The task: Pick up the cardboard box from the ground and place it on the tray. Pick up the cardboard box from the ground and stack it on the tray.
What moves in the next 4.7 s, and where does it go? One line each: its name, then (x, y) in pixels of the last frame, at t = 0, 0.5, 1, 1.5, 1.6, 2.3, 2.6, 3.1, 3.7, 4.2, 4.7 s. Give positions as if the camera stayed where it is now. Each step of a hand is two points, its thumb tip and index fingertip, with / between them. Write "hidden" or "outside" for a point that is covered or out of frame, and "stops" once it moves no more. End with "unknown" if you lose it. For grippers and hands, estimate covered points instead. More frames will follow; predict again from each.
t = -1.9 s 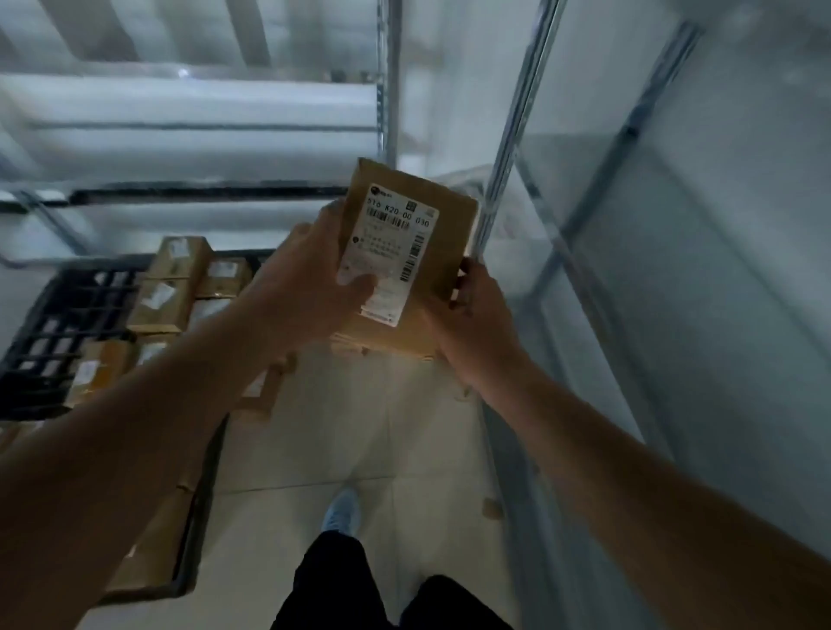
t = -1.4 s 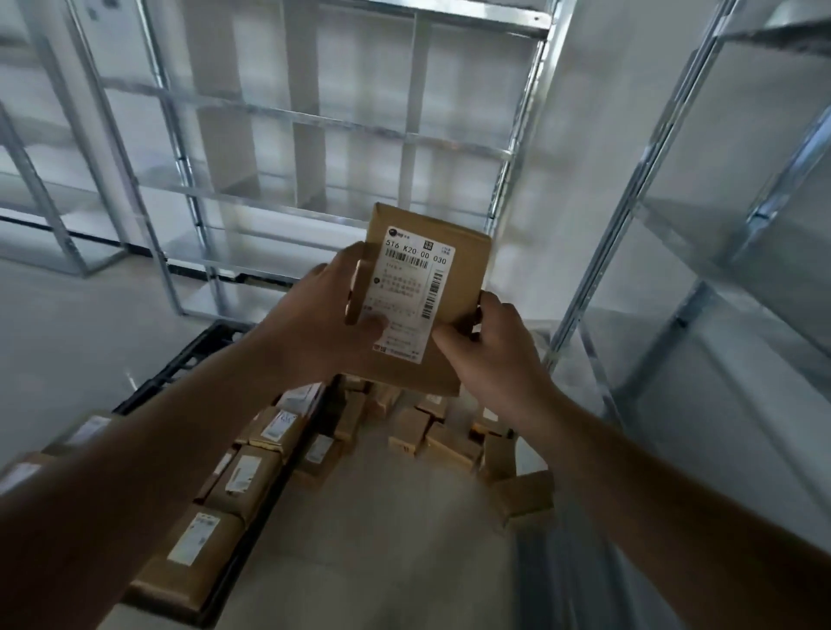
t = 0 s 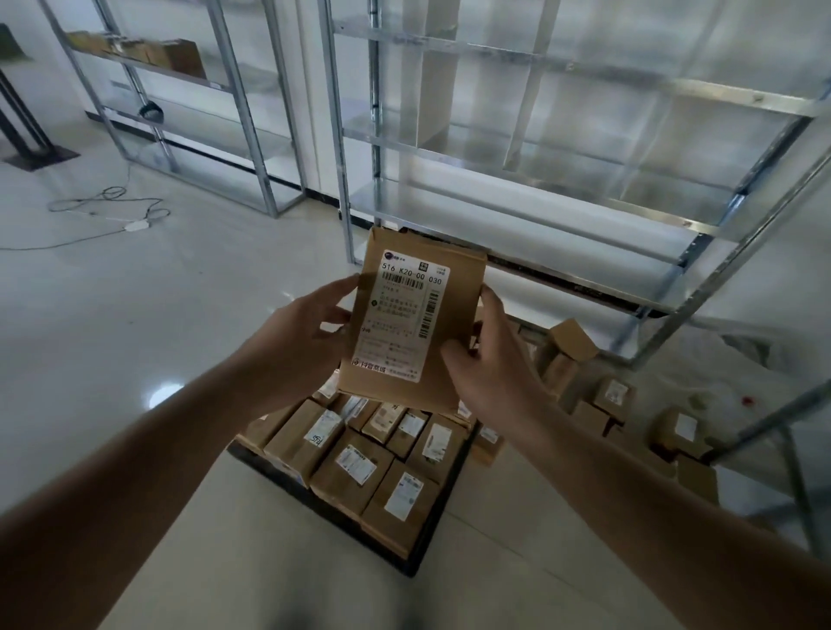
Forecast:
cardboard box with white barcode label: (410, 320) (266, 243) (266, 206) (311, 195) (319, 201) (356, 305) (365, 339) (372, 357) stops
left hand: (349, 334)/(365, 267) (228, 258)/(243, 203) (234, 207)/(251, 169) (287, 198)/(297, 170) (297, 201)/(311, 180) (344, 304)/(352, 293) (352, 338)/(361, 332) (358, 358)/(366, 350) (359, 362)/(369, 356) (354, 349)/(369, 347) (363, 286)/(377, 285)
right hand: (442, 334)/(466, 278) (286, 259)/(308, 234) (289, 229)/(310, 209) (331, 214)/(352, 193) (335, 217)/(354, 197) (355, 311)/(373, 312) (366, 344)/(383, 344) (375, 363)/(391, 365) (369, 368)/(376, 369) (363, 360)/(372, 362) (368, 299)/(379, 296)

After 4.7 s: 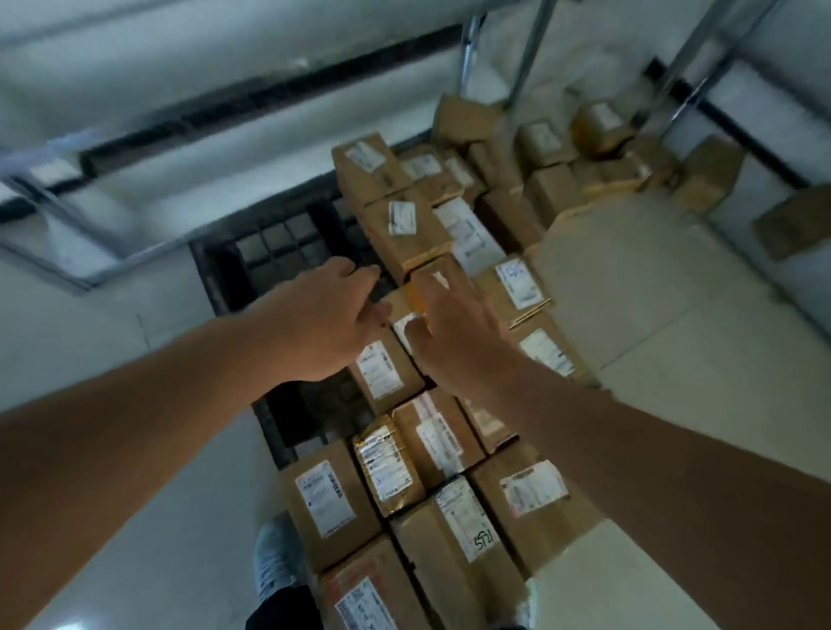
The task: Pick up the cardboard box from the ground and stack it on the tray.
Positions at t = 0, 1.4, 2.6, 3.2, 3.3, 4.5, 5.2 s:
cardboard box with cartoon print and handwritten label: (795, 222) (795, 222) (795, 222) (795, 222) (795, 222) outside (822, 211)

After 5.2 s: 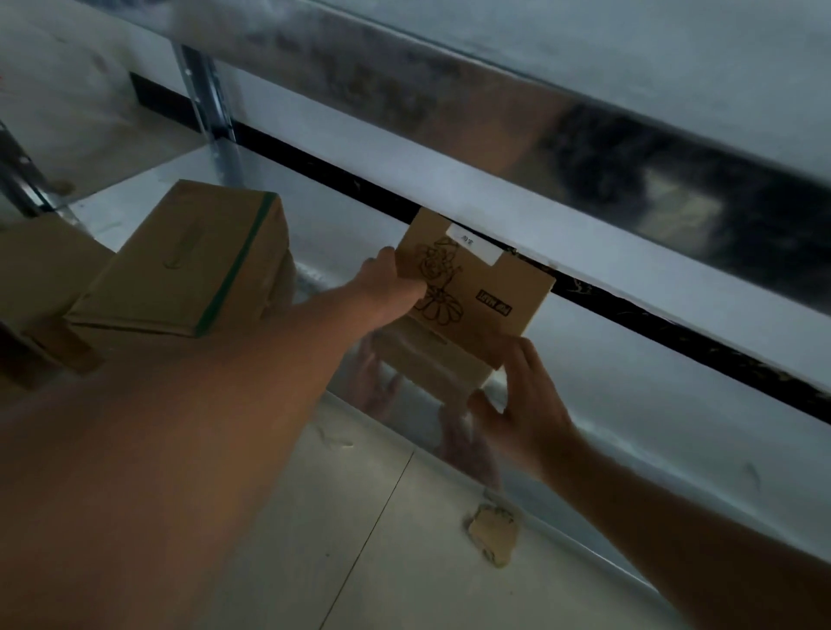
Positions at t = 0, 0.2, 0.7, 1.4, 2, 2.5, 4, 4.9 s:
cardboard box with cartoon print and handwritten label: (467, 288) (455, 294) (218, 391) hidden hidden hidden hidden hidden
left hand: (419, 291)/(404, 265) (401, 287)/(389, 270) (200, 103)/(190, 233) unknown
right hand: (468, 393)/(481, 333) (475, 349)/(521, 306) (384, 421)/(411, 423) unknown

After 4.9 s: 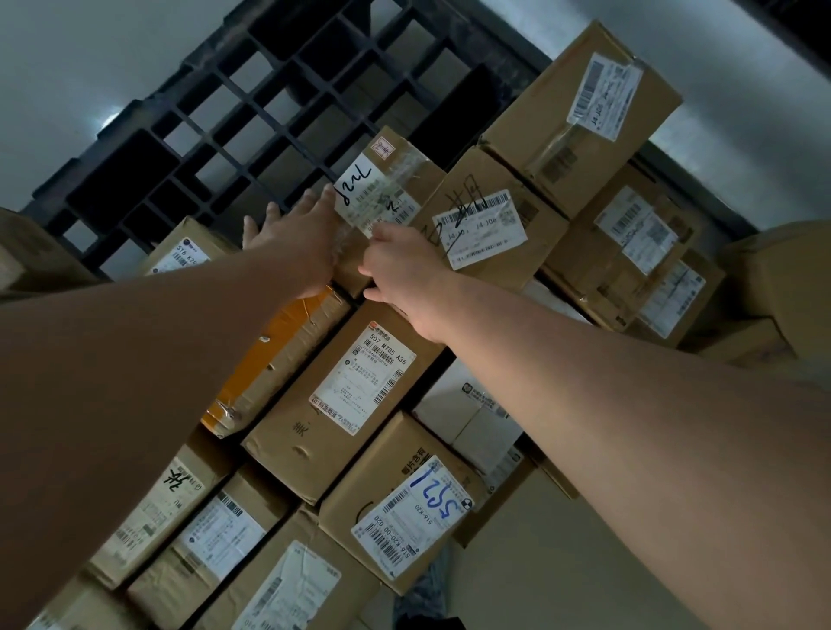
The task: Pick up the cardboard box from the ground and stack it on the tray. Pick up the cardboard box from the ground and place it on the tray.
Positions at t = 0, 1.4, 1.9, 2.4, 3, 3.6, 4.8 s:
flat cardboard box with pale shipping label: (718, 519) (718, 519) (718, 519) (718, 519) (720, 516) (820, 595) hidden

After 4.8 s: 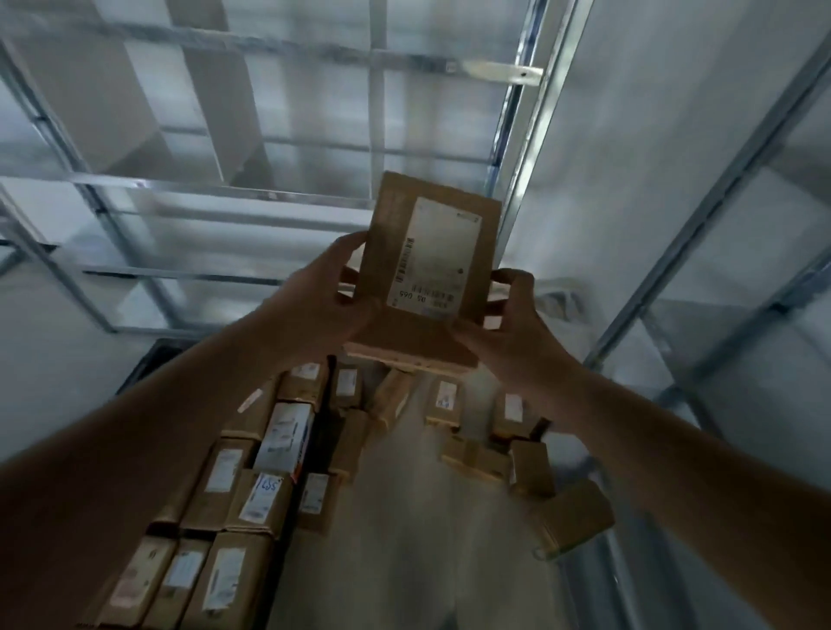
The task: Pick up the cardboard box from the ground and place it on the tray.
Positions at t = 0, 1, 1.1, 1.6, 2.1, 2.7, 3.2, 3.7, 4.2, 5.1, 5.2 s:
flat cardboard box with pale shipping label: (423, 270) outside outside hidden hidden outside outside outside outside (71, 471) (73, 476)
left hand: (379, 303)/(378, 231) outside unknown
right hand: (441, 316)/(483, 271) (18, 525)/(77, 316) outside unknown

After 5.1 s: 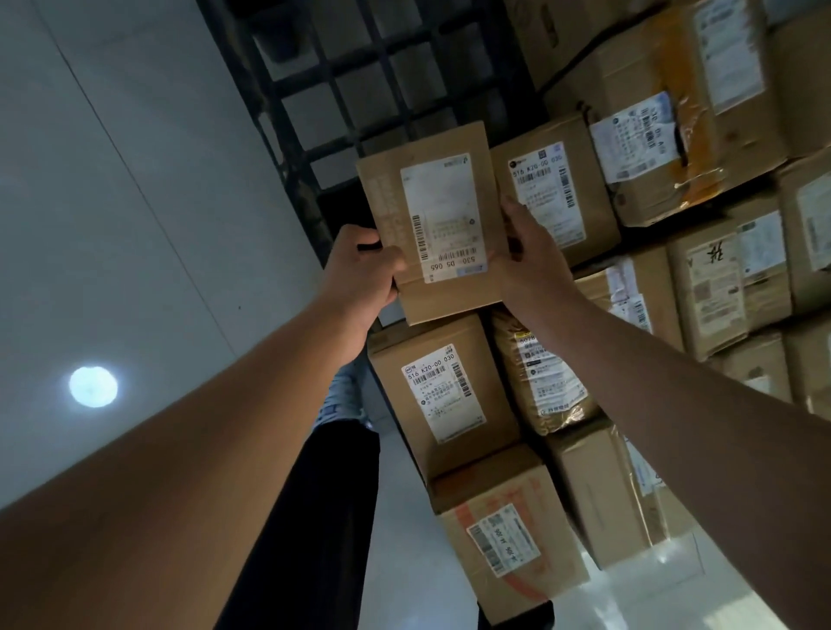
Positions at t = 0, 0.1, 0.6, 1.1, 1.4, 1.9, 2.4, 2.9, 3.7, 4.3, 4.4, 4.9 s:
flat cardboard box with pale shipping label: (435, 221) (436, 226) (441, 227) (446, 222) (445, 223) (458, 234) (458, 234) (458, 234) (458, 234) (458, 234) (458, 234) hidden
left hand: (408, 259)/(392, 239) (413, 266)/(398, 244) (421, 273)/(405, 247) (415, 272)/(408, 241) (410, 263)/(412, 222) (720, 395)/(725, 229) unknown
right hand: (494, 248)/(503, 192) (495, 252)/(506, 197) (490, 249)/(508, 205) (484, 265)/(499, 209) (481, 266)/(494, 225) (766, 369)/(750, 260) unknown

